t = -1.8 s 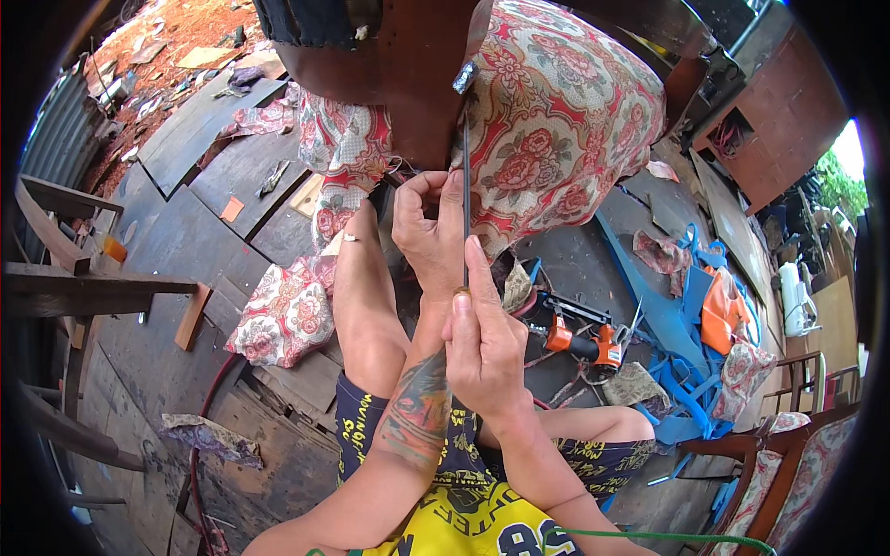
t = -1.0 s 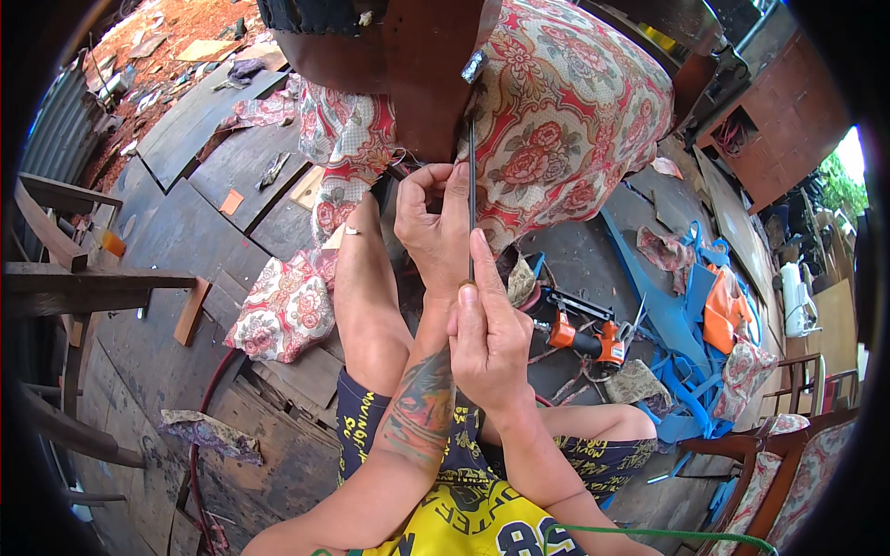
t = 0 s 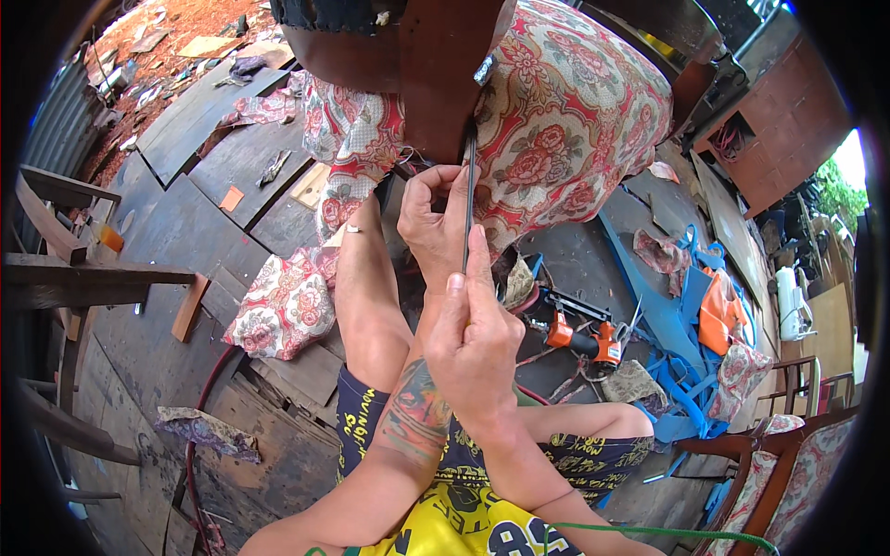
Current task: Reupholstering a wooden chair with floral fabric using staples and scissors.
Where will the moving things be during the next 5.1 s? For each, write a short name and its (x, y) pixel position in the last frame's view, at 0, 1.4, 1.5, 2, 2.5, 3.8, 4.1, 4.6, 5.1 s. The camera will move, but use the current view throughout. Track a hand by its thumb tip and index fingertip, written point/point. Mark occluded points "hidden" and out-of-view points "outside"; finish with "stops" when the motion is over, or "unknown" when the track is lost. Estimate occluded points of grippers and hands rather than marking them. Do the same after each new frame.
long screwdriver with yellow handle: (466, 253) (398, 235) (406, 234) (551, 266) (572, 249) (490, 235) (489, 234) (472, 227) (448, 229)
left hand: (467, 174)/(457, 177) (473, 171)/(459, 175) (480, 172)/(464, 176) (507, 158)/(485, 135) (508, 141)/(479, 134) (495, 147)/(477, 154) (495, 154)/(481, 160) (497, 161)/(486, 167) (499, 166)/(489, 172)
right hand: (459, 286)/(489, 226) (372, 248)/(374, 245) (379, 244)/(381, 241) (527, 308)/(510, 298) (576, 295)/(553, 295) (495, 259)/(493, 192) (485, 250)/(486, 188) (476, 234)/(481, 172) (458, 222)/(465, 156)

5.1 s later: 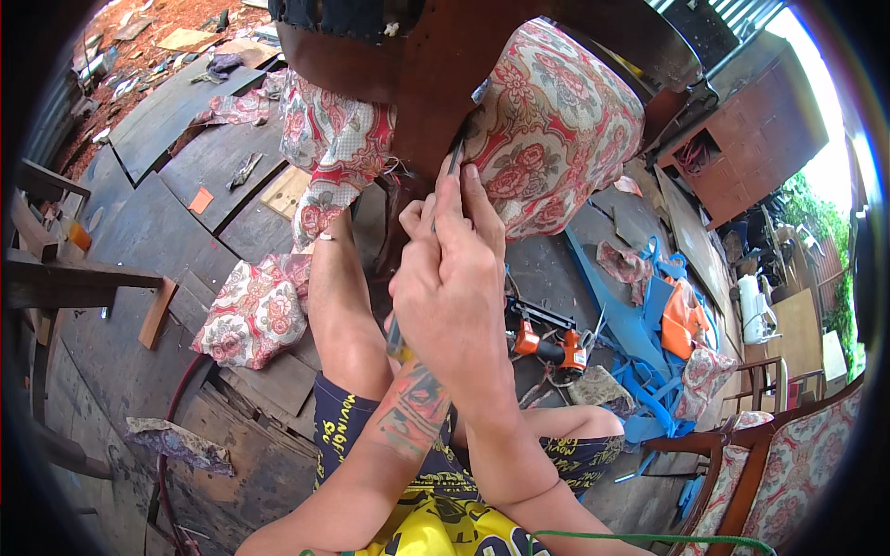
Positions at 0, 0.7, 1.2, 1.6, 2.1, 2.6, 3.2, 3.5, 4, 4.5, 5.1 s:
long screwdriver with yellow handle: (432, 239) (458, 252) (459, 264) (475, 286) (469, 285) (462, 277) (459, 269) (463, 268) (444, 268) (461, 276) (468, 266)
left hand: (478, 179)/(467, 184) (455, 184)/(450, 191) (452, 190)/(448, 196) (448, 183)/(440, 188) (438, 182)/(434, 183) (436, 183)/(433, 186) (438, 182)/(436, 186) (440, 182)/(437, 186) (435, 183)/(430, 189) (446, 182)/(440, 188) (452, 185)/(446, 192)
right hand: (443, 233)/(452, 169) (461, 254)/(467, 196) (459, 285)/(467, 222) (479, 302)/(475, 238) (479, 295)/(468, 235) (465, 295)/(463, 241) (466, 270)/(461, 214) (468, 271)/(461, 216) (439, 270)/(450, 212) (464, 275)/(460, 225) (472, 260)/(467, 206)

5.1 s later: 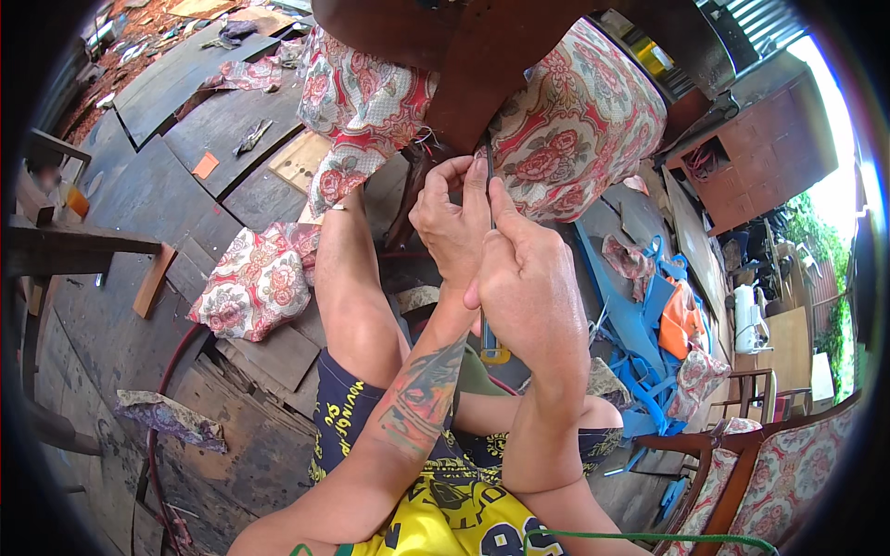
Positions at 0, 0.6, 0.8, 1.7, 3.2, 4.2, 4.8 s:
long screwdriver with yellow handle: (492, 245) (495, 244) (490, 243) (570, 322) (519, 356) stops
right hand: (500, 239)/(495, 184) (502, 237)/(499, 187) (500, 235)/(495, 188) (554, 320)/(573, 306) (523, 156)/(512, 144) (513, 156)/(502, 142) (510, 157)/(494, 141)

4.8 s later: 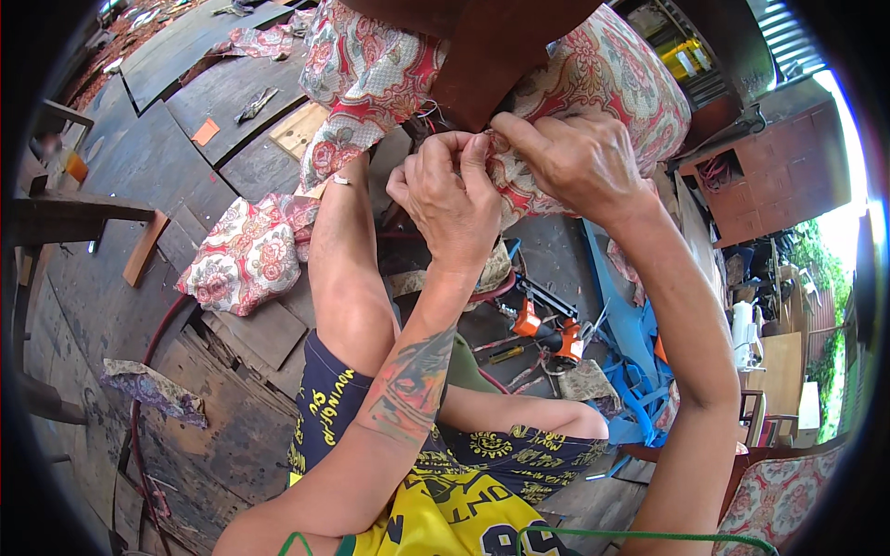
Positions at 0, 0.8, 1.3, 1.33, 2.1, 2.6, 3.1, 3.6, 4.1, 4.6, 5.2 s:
right hand: (523, 143)/(508, 124) (550, 140)/(556, 89) (505, 117)/(531, 66) (506, 117)/(532, 66) (511, 119)/(534, 64) (508, 118)/(535, 61) (493, 126)/(527, 63) (492, 125)/(527, 62) (490, 126)/(530, 61) (490, 127)/(534, 62) (481, 136)/(532, 60)

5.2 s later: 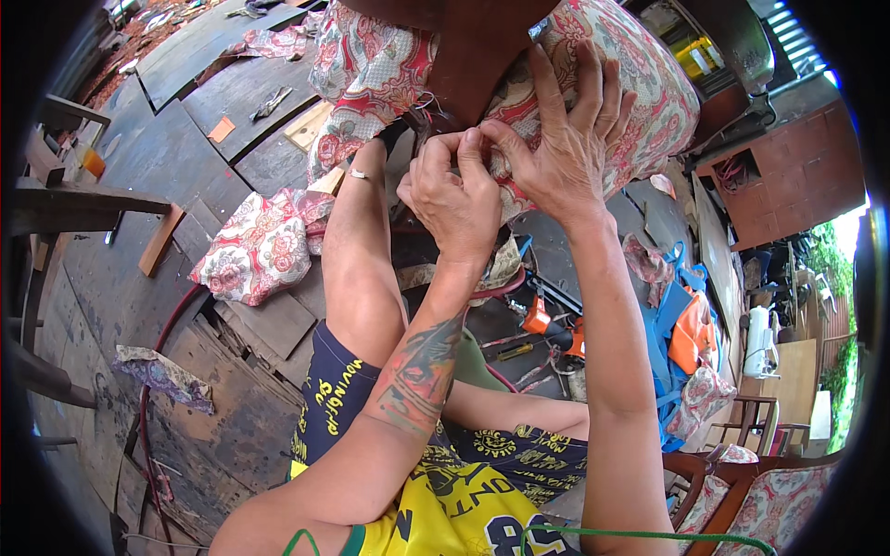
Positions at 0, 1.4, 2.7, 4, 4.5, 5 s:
floral seat fabric: (595, 100) (593, 106) (595, 111) (536, 161) (518, 160) (531, 153)
left hand: (475, 134)/(475, 146) (476, 138)/(472, 146) (475, 138)/(413, 123) (457, 124)/(395, 112) (449, 120)/(392, 114) (450, 120)/(399, 116)
right hand: (484, 129)/(531, 51) (486, 130)/(531, 48) (492, 133)/(534, 55) (590, 312)/(589, 306) (569, 315)/(578, 325) (576, 319)/(596, 329)

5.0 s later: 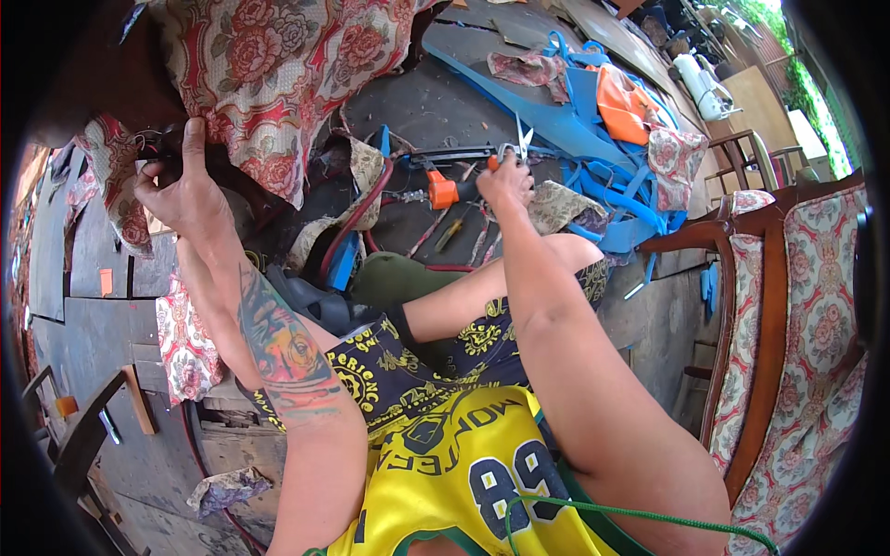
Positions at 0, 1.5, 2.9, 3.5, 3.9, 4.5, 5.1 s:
floral seat fabric: (278, 72) (283, 19) (290, 15) (281, 8) (286, 9) (318, 29) (299, 44)
metal scissors: (523, 149) (534, 168) stops
left hand: (184, 126)/(154, 166) (201, 124)/(167, 162) (203, 126)/(174, 153) (191, 128)/(168, 147) (192, 164)/(169, 184) outside (259, 10)/outside
right hand: (480, 163)/(508, 158) (481, 172)/(479, 173) (485, 157)/(481, 162) (228, 142)/(232, 132) (198, 128)/(206, 154) (193, 131)/(201, 146) (196, 141)/(214, 120)

